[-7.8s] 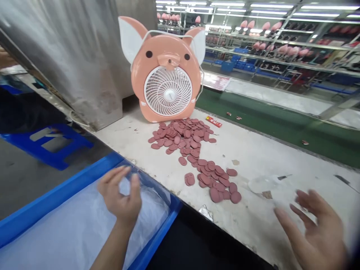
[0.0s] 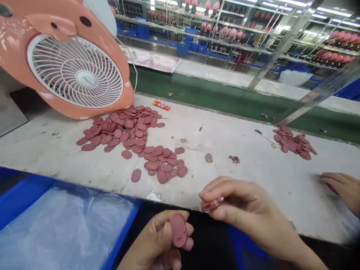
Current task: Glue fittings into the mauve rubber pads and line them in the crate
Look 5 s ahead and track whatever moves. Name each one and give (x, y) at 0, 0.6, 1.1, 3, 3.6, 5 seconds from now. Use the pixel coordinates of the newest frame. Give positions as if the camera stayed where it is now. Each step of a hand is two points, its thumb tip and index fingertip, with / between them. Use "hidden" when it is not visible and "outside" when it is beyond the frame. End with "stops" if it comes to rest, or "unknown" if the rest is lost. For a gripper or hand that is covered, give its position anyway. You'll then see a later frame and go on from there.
mauve oval rubber pad: (179, 230) (180, 245) (182, 243) (188, 232) (187, 231) (187, 218)
small figurine fitting: (212, 204) (190, 236) (189, 240) (196, 249) (191, 234) (190, 216)
left hand: (174, 221)/(185, 215) (179, 232)/(188, 240) (182, 230)/(189, 243) (190, 231)/(197, 234) (185, 221)/(191, 226) (181, 208)/(186, 215)
right hand: (212, 215)/(208, 204) (194, 247)/(182, 234) (196, 251)/(181, 241) unknown

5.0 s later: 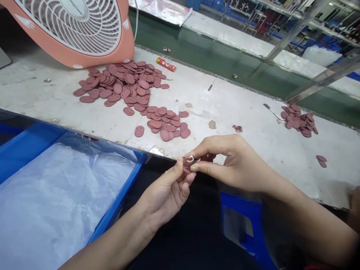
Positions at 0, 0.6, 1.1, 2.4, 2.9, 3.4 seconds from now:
mauve oval rubber pad: (187, 165) (180, 166) (180, 165) (180, 167) (181, 165) (182, 163)
small figurine fitting: (191, 160) (183, 162) (185, 162) (190, 179) (189, 175) (188, 173)
left hand: (182, 158)/(187, 161) (173, 155)/(183, 165) (176, 156)/(182, 167) (180, 169)/(185, 162) unknown
right hand: (193, 164)/(185, 161) (199, 163)/(186, 157) (194, 167)/(183, 157) (199, 179)/(184, 171) unknown

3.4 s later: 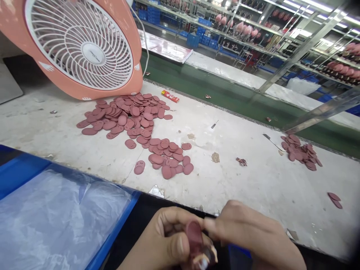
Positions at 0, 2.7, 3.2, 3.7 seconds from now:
mauve oval rubber pad: (194, 238) (83, 175) (85, 176) hidden
small figurine fitting: (202, 258) (88, 174) (89, 175) hidden
left hand: (189, 228)/(200, 223) (91, 173)/(87, 171) (93, 172)/(89, 171) (46, 193)/(23, 188)

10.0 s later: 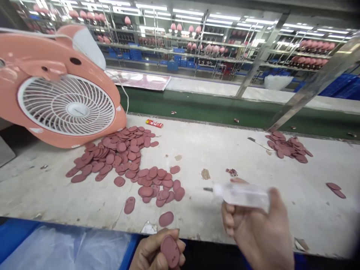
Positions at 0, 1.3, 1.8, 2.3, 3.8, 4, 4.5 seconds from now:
clear glue bottle: (243, 195) (189, 154) stops
small figurine fitting: hidden hidden (232, 110) (221, 260) outside outside hidden
right hand: (267, 192)/(232, 184) (183, 103)/(186, 104) (230, 114)/(225, 113) outside/(218, 257) outside outside unknown

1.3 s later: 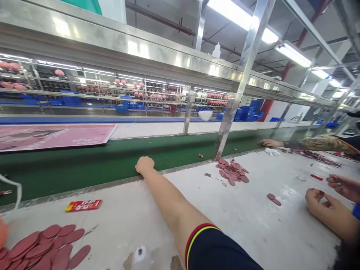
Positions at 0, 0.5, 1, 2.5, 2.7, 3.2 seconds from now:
right hand: (132, 163)/(137, 162) (180, 184)/(176, 184) unknown

